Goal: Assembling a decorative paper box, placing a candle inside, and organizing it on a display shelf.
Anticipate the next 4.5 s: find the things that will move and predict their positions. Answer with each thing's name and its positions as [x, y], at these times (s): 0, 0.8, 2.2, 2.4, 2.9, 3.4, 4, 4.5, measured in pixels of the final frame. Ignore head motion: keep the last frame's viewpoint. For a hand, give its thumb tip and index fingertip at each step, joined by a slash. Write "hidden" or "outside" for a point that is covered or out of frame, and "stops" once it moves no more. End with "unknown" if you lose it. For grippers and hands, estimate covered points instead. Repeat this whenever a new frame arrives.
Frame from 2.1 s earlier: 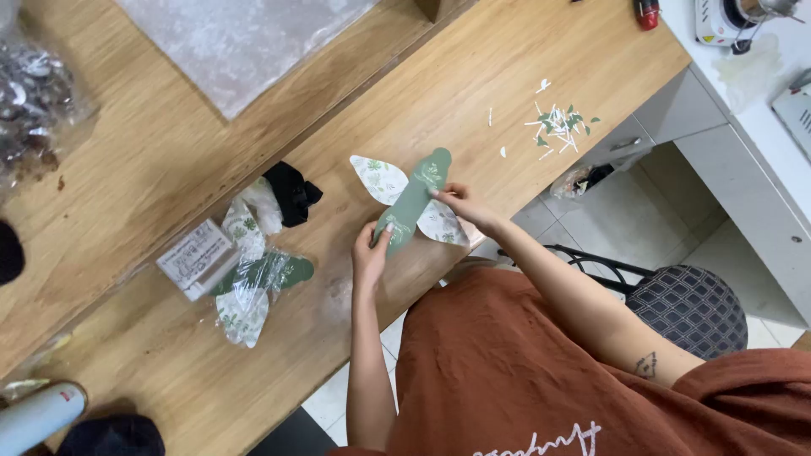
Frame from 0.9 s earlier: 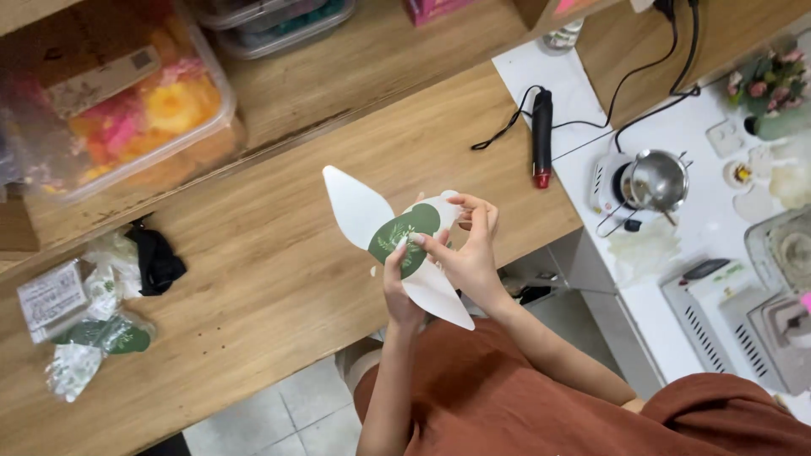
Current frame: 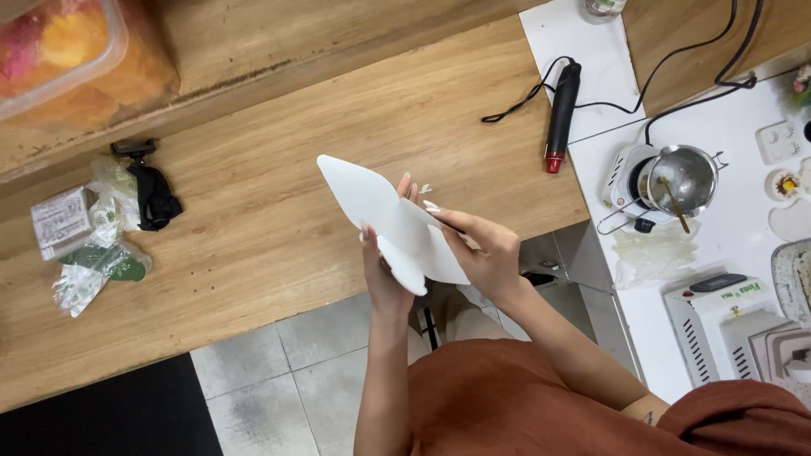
green and white petal-shaped paper box: [395, 228] [399, 308] [440, 374] [438, 374] [431, 388] [421, 386] [387, 349] [367, 316]
left hand: [358, 226]/[390, 181] [313, 318]/[237, 323] [419, 325]/[413, 307] [417, 328]/[414, 308] [420, 340]/[412, 311] [421, 337]/[382, 282] [312, 318]/[319, 300] [280, 344]/[280, 307]
right hand: [443, 223]/[440, 205] [438, 271]/[433, 261] [440, 317]/[428, 297] [454, 305]/[434, 290] [440, 304]/[423, 287] [424, 296]/[408, 272] [441, 220]/[440, 215] [441, 301]/[431, 278]

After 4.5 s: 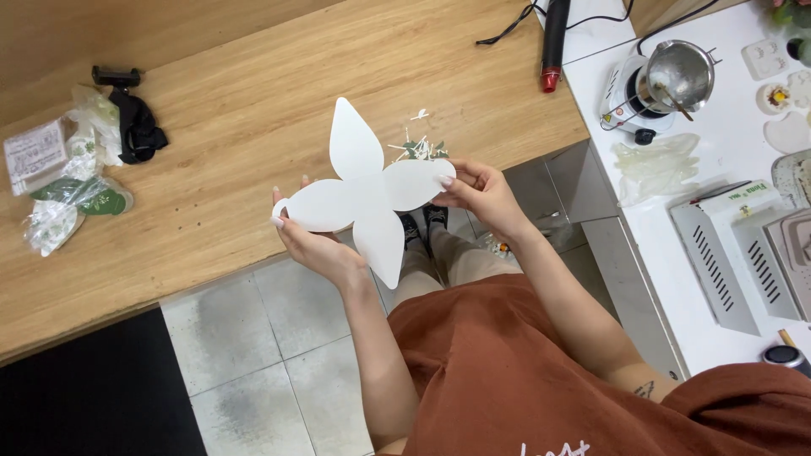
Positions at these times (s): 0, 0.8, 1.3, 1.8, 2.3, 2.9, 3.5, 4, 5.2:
green and white petal-shaped paper box: [369, 196] [463, 220] [461, 228] [450, 227] [430, 242] [419, 257] [376, 265] [380, 249] [411, 178]
left hand: [275, 219]/[274, 187] [432, 164]/[429, 142] [437, 166]/[434, 145] [432, 168]/[429, 151] [420, 182]/[418, 169] [411, 187]/[412, 179] [349, 200]/[348, 197] [365, 188]/[364, 192] [358, 163]/[361, 150]
right hand: [447, 177]/[435, 163] [452, 140]/[450, 129] [458, 154]/[448, 135] [452, 156]/[443, 144] [448, 154]/[432, 156] [428, 179]/[429, 167] [428, 168]/[433, 159] [433, 130]/[433, 126] [472, 145]/[466, 132]

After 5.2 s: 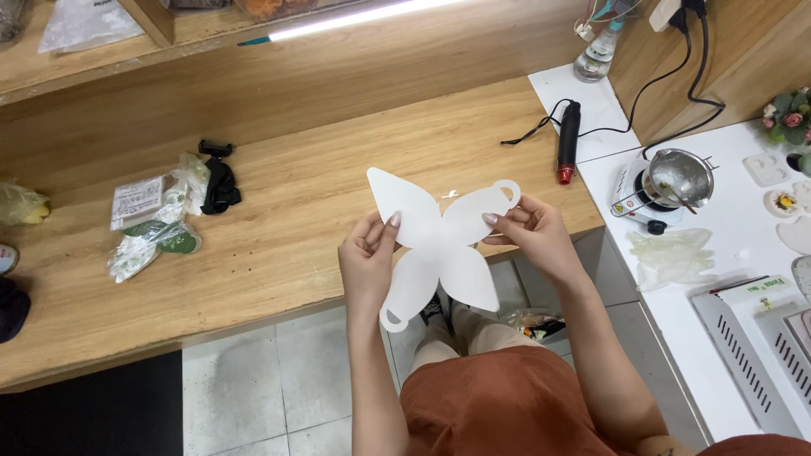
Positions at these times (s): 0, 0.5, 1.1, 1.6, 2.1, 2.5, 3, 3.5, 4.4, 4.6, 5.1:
green and white petal-shaped paper box: [440, 237] [453, 260] [466, 275] [464, 274] [463, 283] [469, 312] [452, 300] [398, 266] [403, 252] [416, 262] [447, 289]
left hand: [399, 219]/[402, 211] [445, 227]/[449, 218] [456, 229]/[449, 206] [456, 232]/[453, 204] [454, 237]/[450, 211] [461, 255]/[461, 223] [430, 226]/[441, 228] [336, 221]/[345, 214] [324, 288]/[334, 271] [324, 289]/[301, 298] [434, 244]/[432, 222]
right hand: [493, 214]/[489, 205] [465, 219]/[461, 197] [470, 223]/[469, 210] [467, 226]/[468, 212] [479, 224]/[467, 211] [476, 246]/[462, 234] [443, 245]/[447, 238] [453, 261]/[452, 258] [451, 240]/[449, 228] [456, 227]/[454, 216] [456, 241]/[451, 234]

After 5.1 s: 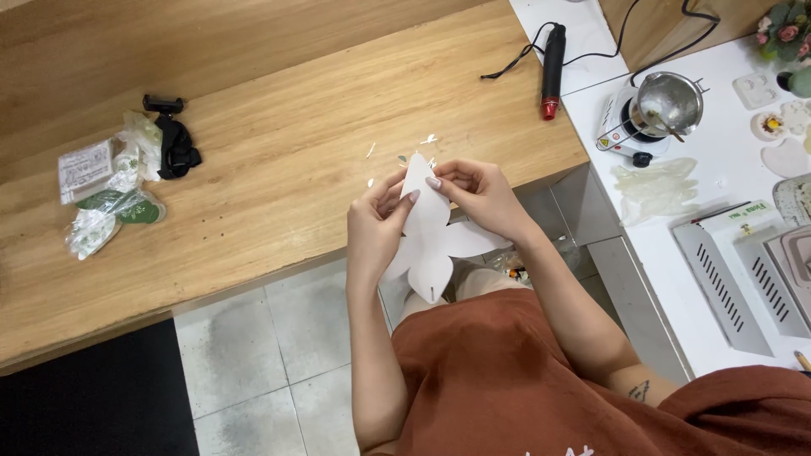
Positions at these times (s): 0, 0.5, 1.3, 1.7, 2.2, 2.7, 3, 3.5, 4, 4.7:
green and white petal-shaped paper box: [428, 236] [440, 245] [438, 250] [435, 251] [423, 262] [383, 247] [381, 242] [396, 190] [379, 191] [399, 199]
left hand: [411, 189]/[408, 165] [424, 200]/[417, 174] [429, 200]/[426, 188] [431, 208]/[433, 190] [422, 215]/[396, 199] [349, 220]/[323, 208] [330, 214]/[309, 207] [299, 220]/[344, 184] [347, 185]/[371, 160] [373, 175]/[372, 152]
right hand: [435, 184]/[429, 178] [438, 190]/[431, 182] [443, 192]/[436, 168] [451, 178]/[440, 182] [419, 186]/[417, 190] [428, 132]/[434, 134] [439, 147]/[437, 147] [431, 137]/[429, 124] [412, 212]/[396, 186] [452, 174]/[447, 157]

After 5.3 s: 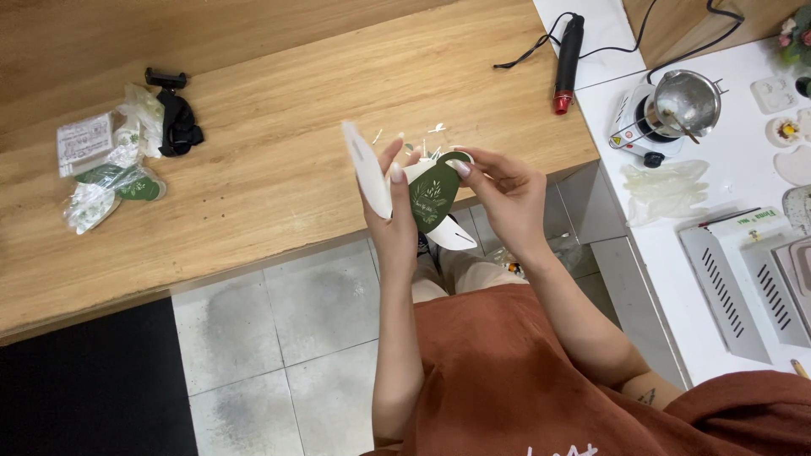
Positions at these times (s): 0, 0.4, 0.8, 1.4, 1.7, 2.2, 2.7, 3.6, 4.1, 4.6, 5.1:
green and white petal-shaped paper box: [418, 196] [405, 204] [433, 217] [439, 222] [441, 221] [397, 195] [418, 173] [383, 175] [414, 177] [419, 186] [419, 186]
left hand: [394, 166]/[381, 140] [353, 170]/[349, 131] [409, 204]/[397, 158] [477, 283]/[450, 181] [470, 268]/[446, 177] [385, 199]/[390, 194] [412, 184]/[405, 173] [367, 171]/[353, 146] [421, 199]/[375, 155] [442, 195]/[396, 149] [433, 180]/[394, 157]
right hand: [464, 166]/[460, 148] [460, 172]/[449, 165] [439, 202]/[437, 207] [450, 210]/[459, 221] [449, 207]/[456, 220] [480, 162]/[474, 140] [474, 155]/[467, 127] [435, 260]/[424, 202] [454, 156]/[453, 140] [450, 164]/[449, 133] [471, 146]/[463, 125]

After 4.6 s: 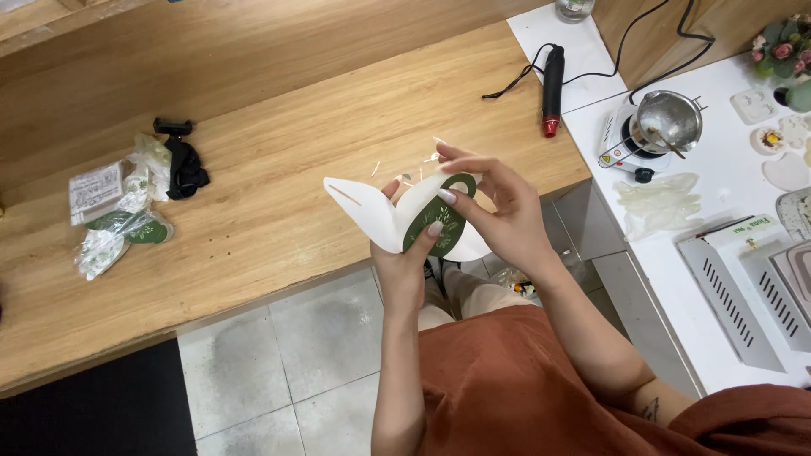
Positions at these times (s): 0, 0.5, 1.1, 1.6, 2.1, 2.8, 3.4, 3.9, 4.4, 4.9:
green and white petal-shaped paper box: [418, 218] [418, 217] [426, 223] [436, 212] [442, 213] [442, 216] [430, 219] [396, 226] [356, 223] [337, 241]
left hand: [441, 225]/[394, 183] [432, 211]/[392, 191] [425, 210]/[392, 196] [476, 207]/[429, 174] [469, 213]/[441, 178] [474, 221]/[444, 179] [450, 220]/[429, 193] [416, 226]/[391, 202] [374, 228]/[311, 223] [317, 266]/[320, 260]
right hand: [447, 196]/[444, 168] [465, 177]/[457, 159] [469, 179]/[463, 167] [468, 184]/[465, 177] [474, 185]/[464, 184] [478, 186]/[460, 191] [450, 202]/[448, 195] [407, 213]/[408, 207] [368, 216]/[364, 209] [349, 242]/[343, 235]

